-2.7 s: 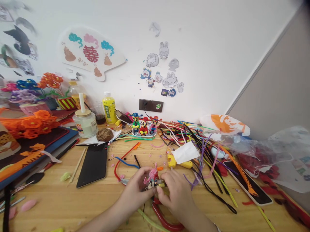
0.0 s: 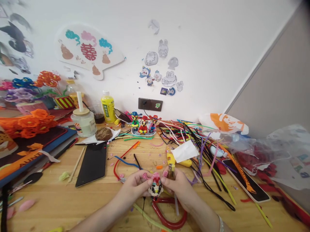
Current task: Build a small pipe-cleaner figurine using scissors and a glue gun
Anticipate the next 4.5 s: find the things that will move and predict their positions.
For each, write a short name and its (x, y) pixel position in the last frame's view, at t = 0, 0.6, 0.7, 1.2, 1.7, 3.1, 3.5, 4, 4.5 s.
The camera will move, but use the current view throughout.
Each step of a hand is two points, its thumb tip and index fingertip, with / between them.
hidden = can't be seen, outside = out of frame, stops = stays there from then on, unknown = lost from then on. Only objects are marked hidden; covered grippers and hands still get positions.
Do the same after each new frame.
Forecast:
pipe-cleaner figurine head with pink hat: (155, 184) (156, 187) (155, 187) (156, 180) (153, 183) (147, 169) (148, 170) (149, 171) (152, 173)
small lighter: (171, 169) (172, 172) (172, 172) (173, 168) (170, 169) (162, 172) (161, 177) hidden hidden
left hand: (156, 180)/(155, 181) (155, 181)/(153, 184) (155, 181)/(153, 183) (152, 172)/(157, 173) (151, 173)/(153, 176) (150, 175)/(147, 161) (154, 179)/(150, 162) (156, 180)/(150, 164) (152, 178)/(153, 163)
right hand: (161, 177)/(165, 176) (160, 179)/(165, 180) (160, 178)/(165, 179) (164, 170)/(164, 173) (160, 172)/(160, 173) (161, 175)/(157, 173) (155, 177)/(155, 184) (157, 178)/(158, 188) (161, 177)/(162, 187)

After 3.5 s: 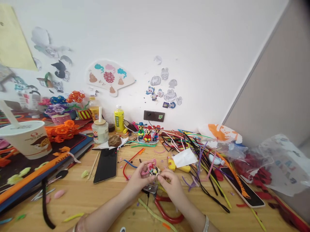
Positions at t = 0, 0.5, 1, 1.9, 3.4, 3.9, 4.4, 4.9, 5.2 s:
pipe-cleaner figurine head with pink hat: (153, 169) (153, 170) (156, 172) (158, 175) (160, 173) (157, 176) (149, 168) stops
small lighter: (163, 177) hidden hidden hidden hidden (165, 173) (162, 173) (167, 165) (166, 167)
left hand: (157, 176)/(154, 164) (159, 178)/(155, 165) (156, 175)/(156, 165) (159, 181)/(157, 163) (156, 172)/(156, 178) (154, 170)/(156, 167) (153, 168)/(150, 162) stops
right hand: (158, 176)/(158, 182) (160, 176)/(160, 185) (163, 176)/(163, 184) (165, 171)/(164, 178) (167, 173)/(163, 176) (167, 174)/(162, 172) (164, 178)/(163, 176) (170, 169)/(166, 164) (170, 168)/(167, 163)

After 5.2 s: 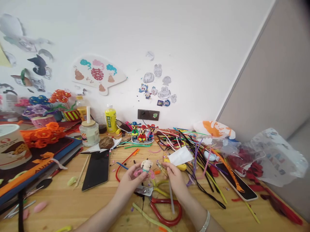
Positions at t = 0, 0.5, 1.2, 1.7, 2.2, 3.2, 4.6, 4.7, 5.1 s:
pipe-cleaner figurine head with pink hat: (145, 169) (148, 171) (149, 172) (150, 174) (151, 174) (151, 174) (148, 173) (148, 173) (149, 177)
small lighter: (161, 168) (163, 170) (164, 169) (162, 176) (161, 175) (162, 173) (163, 172) (163, 173) (163, 178)
left hand: (148, 172)/(145, 165) (150, 174)/(146, 166) (152, 176)/(149, 168) (153, 177)/(150, 168) (152, 177)/(149, 168) (152, 178)/(151, 169) (150, 174)/(148, 169) stops
right hand: (165, 168)/(162, 163) (162, 168)/(162, 177) (160, 171)/(159, 169) (162, 176)/(163, 184) (161, 177)/(161, 186) (162, 173)/(165, 182) (163, 173)/(168, 182) (162, 173)/(167, 183) (160, 177)/(163, 186)

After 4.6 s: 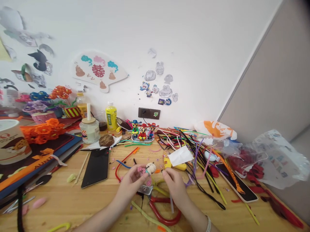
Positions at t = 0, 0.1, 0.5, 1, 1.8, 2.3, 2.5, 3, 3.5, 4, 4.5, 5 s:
pipe-cleaner figurine head with pink hat: (148, 171) (148, 171) (148, 175) (150, 177) (149, 178) (149, 178) (149, 178) (148, 174) (150, 172) (151, 174) stops
small lighter: (163, 171) (163, 173) (162, 177) (163, 177) (162, 178) (161, 178) (160, 178) (163, 177) (164, 176) (165, 177) (163, 178) (163, 176)
left hand: (149, 173)/(147, 168) (148, 172)/(148, 167) (147, 173)/(148, 168) (148, 175)/(148, 175) (149, 177)/(148, 177) (150, 178)/(149, 177) (150, 178)/(149, 177) (149, 172)/(143, 173) (149, 173)/(147, 170) (150, 175)/(150, 169) stops
right hand: (163, 172)/(167, 182) (162, 172)/(167, 183) (160, 176)/(163, 185) (162, 177)/(163, 185) (160, 178)/(160, 183) (159, 177)/(160, 183) (159, 177)/(159, 181) (160, 177)/(163, 184) (160, 175)/(163, 184) (163, 176)/(162, 183) stops

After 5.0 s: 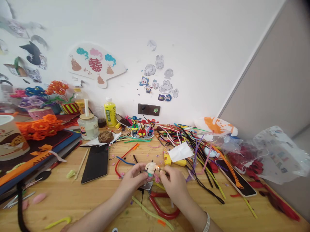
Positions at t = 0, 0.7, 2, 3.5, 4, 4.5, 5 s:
pipe-cleaner figurine head with pink hat: (151, 171) (151, 172) (150, 176) (152, 171) (152, 170) (151, 177) (151, 177)
left hand: (151, 172)/(150, 167) (151, 172)/(150, 167) (151, 175)/(151, 172) (151, 172)/(149, 169) (151, 172)/(150, 166) (152, 175)/(150, 173) (152, 175)/(151, 174)
right hand: (162, 171)/(162, 179) (163, 170)/(164, 178) (161, 174)/(163, 179) (158, 170)/(157, 166) (156, 172)/(157, 170) (161, 173)/(161, 178) (162, 174)/(162, 178)

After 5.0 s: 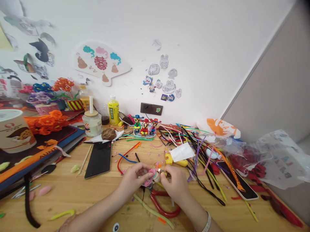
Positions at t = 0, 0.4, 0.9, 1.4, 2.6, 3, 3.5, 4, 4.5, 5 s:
pipe-cleaner figurine head with pink hat: (153, 175) (153, 176) (153, 177) (152, 177) (155, 168) (155, 168) (150, 165) stops
small lighter: (164, 173) (163, 174) (164, 174) (164, 173) (167, 166) (168, 164) (167, 165) (164, 173) stops
left hand: (154, 174)/(153, 172) (155, 175)/(153, 173) (155, 175)/(153, 173) (154, 175)/(153, 173) (153, 171)/(148, 169) (154, 173)/(153, 172) (152, 169)/(151, 168) (153, 169)/(150, 165) stops
right hand: (163, 173)/(163, 177) (162, 175)/(163, 176) (162, 175)/(163, 176) (163, 174)/(164, 175) (161, 167)/(161, 166) (161, 166)/(160, 165) (165, 165)/(163, 168) (163, 173)/(162, 180) stops

